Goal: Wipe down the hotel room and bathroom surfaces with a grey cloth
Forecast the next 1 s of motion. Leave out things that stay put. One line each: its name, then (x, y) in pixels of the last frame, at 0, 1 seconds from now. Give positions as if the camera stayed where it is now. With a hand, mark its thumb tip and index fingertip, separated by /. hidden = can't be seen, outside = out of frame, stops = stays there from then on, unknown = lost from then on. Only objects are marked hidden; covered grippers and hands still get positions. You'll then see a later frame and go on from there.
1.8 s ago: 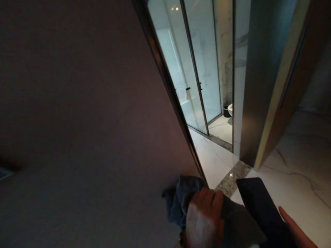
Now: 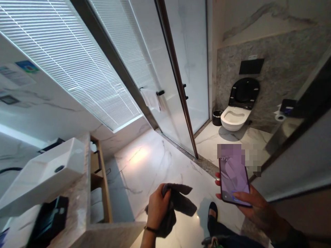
grey cloth: (173, 204) (191, 129)
black smartphone: (234, 176) (214, 106)
left hand: (168, 190)/(170, 189) (192, 128)/(195, 128)
right hand: (234, 190)/(226, 173) (211, 104)/(212, 108)

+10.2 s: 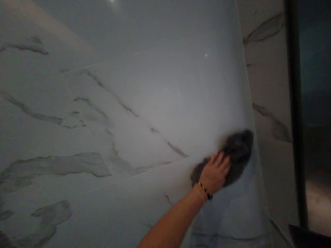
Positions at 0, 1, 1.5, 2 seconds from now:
grey cloth: (231, 158) (257, 170) (247, 217) (324, 210)
left hand: (227, 178)/(231, 167) (258, 186)/(260, 178) (247, 230)/(254, 228) outside

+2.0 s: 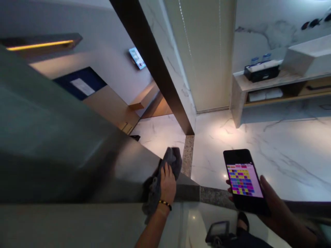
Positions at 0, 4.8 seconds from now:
black smartphone: (244, 181) (52, 162)
right hand: (259, 175)/(236, 176) (49, 161)/(52, 162)

